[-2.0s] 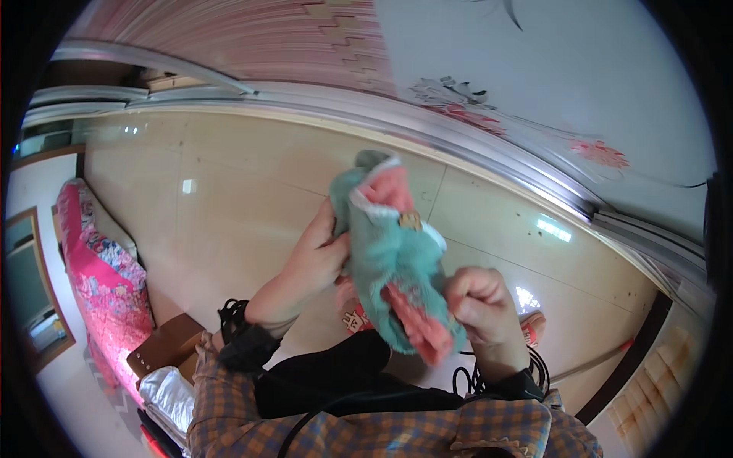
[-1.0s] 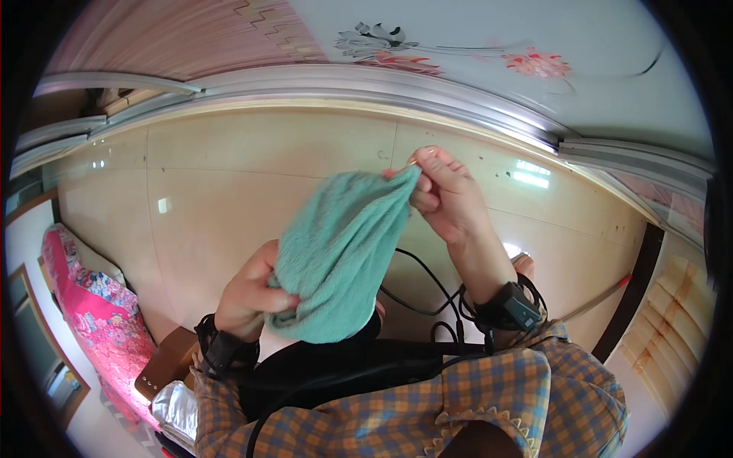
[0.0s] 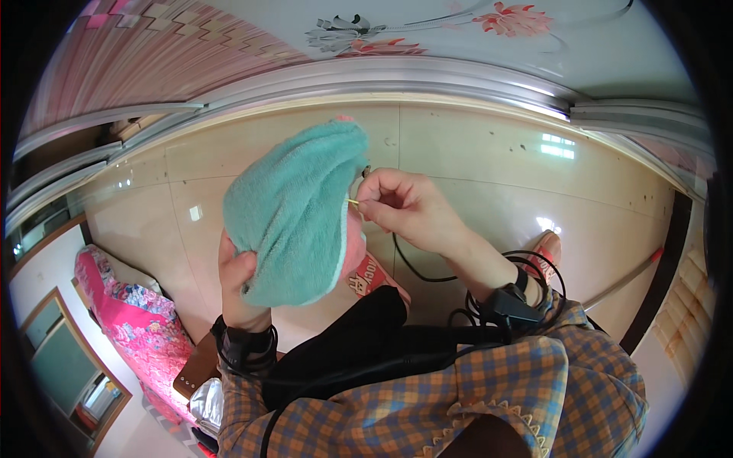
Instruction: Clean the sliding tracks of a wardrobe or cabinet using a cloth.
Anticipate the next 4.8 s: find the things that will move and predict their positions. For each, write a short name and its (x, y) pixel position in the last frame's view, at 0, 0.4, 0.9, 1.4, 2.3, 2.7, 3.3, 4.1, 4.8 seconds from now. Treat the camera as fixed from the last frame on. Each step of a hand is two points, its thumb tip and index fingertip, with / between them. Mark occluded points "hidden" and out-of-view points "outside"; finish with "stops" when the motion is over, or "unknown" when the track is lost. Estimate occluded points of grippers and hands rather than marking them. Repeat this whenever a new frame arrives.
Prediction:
green and pink cloth: (298, 215) (320, 211) (338, 198) (458, 182) (493, 146) (477, 138) (519, 140) (479, 109) (477, 95)
left hand: (247, 250)/(264, 186) (264, 249)/(276, 187) (286, 215)/(302, 162) (440, 221)/(444, 230) (478, 122)/(505, 165) (448, 120)/(477, 149) (499, 116)/(521, 157) (454, 82)/(467, 91) (420, 69)/(437, 65)
right hand: (366, 209)/(363, 209) (365, 196)/(360, 196) (394, 180)/(381, 175) (508, 146)/(503, 136) (546, 103)/(535, 97) (526, 91)/(513, 84) (559, 105)/(547, 95) (527, 84)/(509, 65) (532, 82)/(518, 61)

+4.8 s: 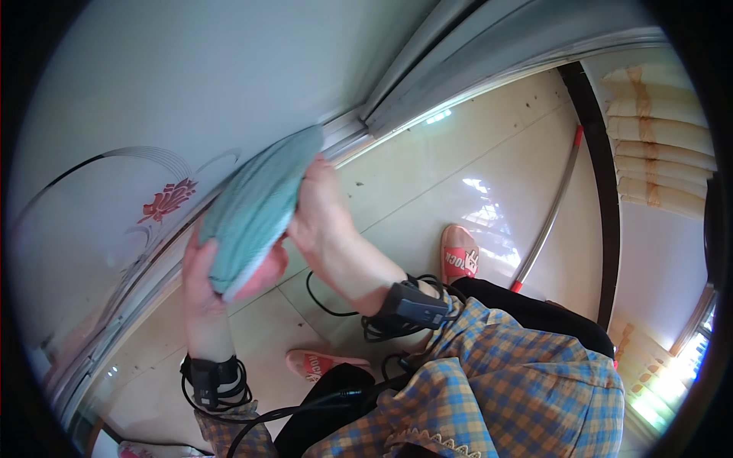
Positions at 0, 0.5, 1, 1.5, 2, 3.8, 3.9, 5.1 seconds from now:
green and pink cloth: (254, 214) (309, 193) (295, 204) (284, 233) (283, 240) (263, 246) (263, 245) (233, 266)
left hand: (198, 242)/(214, 211) (271, 198)/(289, 173) (259, 218)/(272, 187) (269, 259)/(268, 225) (278, 273)/(265, 237) (272, 272)/(261, 247) (273, 273)/(257, 245) (262, 287)/(229, 266)
right hand: (295, 150)/(269, 142) (351, 118)/(324, 110) (329, 127)/(302, 126) (301, 152)/(276, 159) (284, 160)/(262, 170) (239, 183)/(244, 183) (244, 181)/(249, 182) (214, 212)/(220, 215)

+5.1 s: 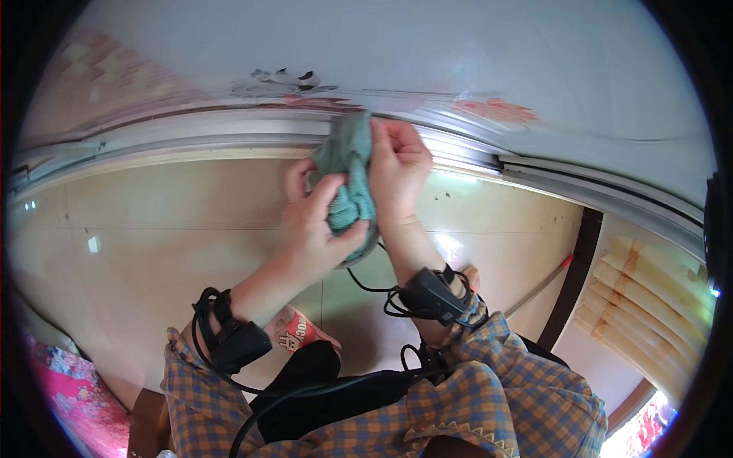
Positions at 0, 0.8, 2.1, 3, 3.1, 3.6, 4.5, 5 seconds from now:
green and pink cloth: (347, 183) (340, 168) (298, 151) (231, 157) (220, 149) (186, 140) (195, 209) (158, 294)
left hand: (360, 224)/(347, 181) (339, 204)/(321, 161) (300, 200)/(282, 157) (235, 182)/(215, 141) (229, 182)/(211, 142) (211, 174)/(197, 147) (183, 209)/(196, 201) (98, 291)/(117, 276)
right hand: (376, 123)/(375, 130) (386, 121)/(381, 126) (310, 109)/(309, 115) (234, 107)/(237, 114) (214, 104)/(219, 112) (174, 109)/(183, 114) (179, 143)/(173, 150) (205, 270)/(199, 270)

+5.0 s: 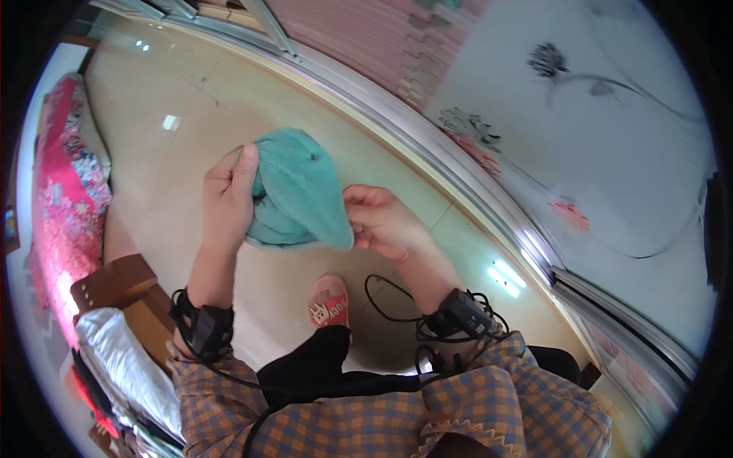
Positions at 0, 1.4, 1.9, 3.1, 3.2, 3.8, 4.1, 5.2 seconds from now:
green and pink cloth: (295, 192) (365, 194) (433, 222) (430, 206) (428, 204) (426, 187) (417, 182) (392, 162)
left hand: (252, 146)/(269, 153) (353, 227)/(372, 208) (408, 238)/(428, 220) (431, 226)/(441, 175) (428, 224)/(438, 178) (415, 200)/(434, 168) (414, 201)/(429, 171) (397, 179)/(399, 135)
right hand: (344, 207)/(339, 204) (395, 170)/(389, 159) (472, 225)/(474, 224) (471, 171)/(470, 171) (470, 168)/(470, 168) (468, 167)/(465, 169) (454, 154)/(452, 157) (425, 124)/(422, 130)

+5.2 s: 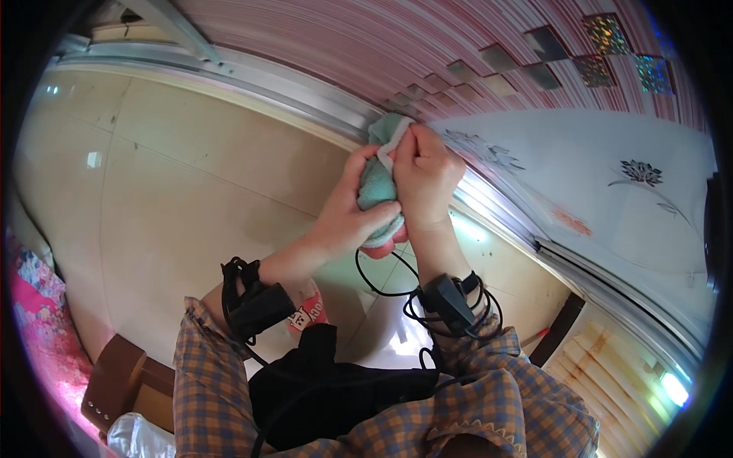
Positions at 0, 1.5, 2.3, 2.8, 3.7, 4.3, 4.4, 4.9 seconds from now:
green and pink cloth: (381, 183) (329, 143) (310, 133) (306, 137) (268, 150) (273, 135) stops
wooden toothpick: hidden hidden hidden hidden (289, 121) (300, 70) (286, 67) (282, 62)
left hand: (396, 206)/(384, 148) (338, 164)/(326, 111) (318, 155)/(315, 105) (304, 141)/(301, 100) (260, 152)/(257, 118) (265, 133)/(267, 102) (270, 130)/(270, 101) (271, 130)/(273, 101)
right hand: (412, 130)/(409, 136) (353, 89)/(350, 100) (333, 80)/(331, 91) (325, 80)/(321, 79) (305, 121)/(294, 112) (316, 81)/(317, 78) (303, 76)/(304, 74) (296, 69)/(295, 65)

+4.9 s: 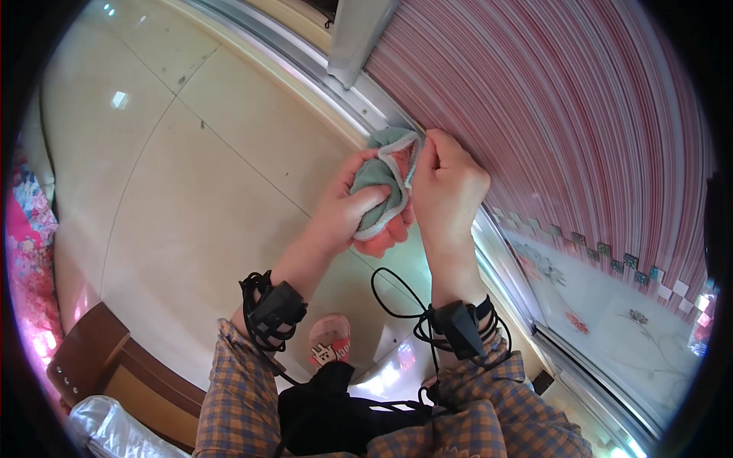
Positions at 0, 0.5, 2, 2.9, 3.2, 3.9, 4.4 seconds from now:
green and pink cloth: (386, 190) (376, 200) (389, 188) (365, 228) (382, 275) (356, 251) (345, 251)
wooden toothpick: (419, 127) (382, 85) (404, 107) (415, 198) (375, 210) hidden hidden
left hand: (383, 187)/(388, 155) (386, 185)/(388, 156) (393, 180)/(393, 150) (332, 227)/(350, 193) (355, 233)/(391, 222) (330, 217)/(360, 203) (318, 213)/(352, 200)
right hand: (430, 141)/(430, 137) (398, 100)/(398, 98) (423, 119)/(424, 118) (434, 204)/(431, 204) (404, 215)/(399, 200) (392, 105)/(382, 110) (379, 114)/(366, 118)

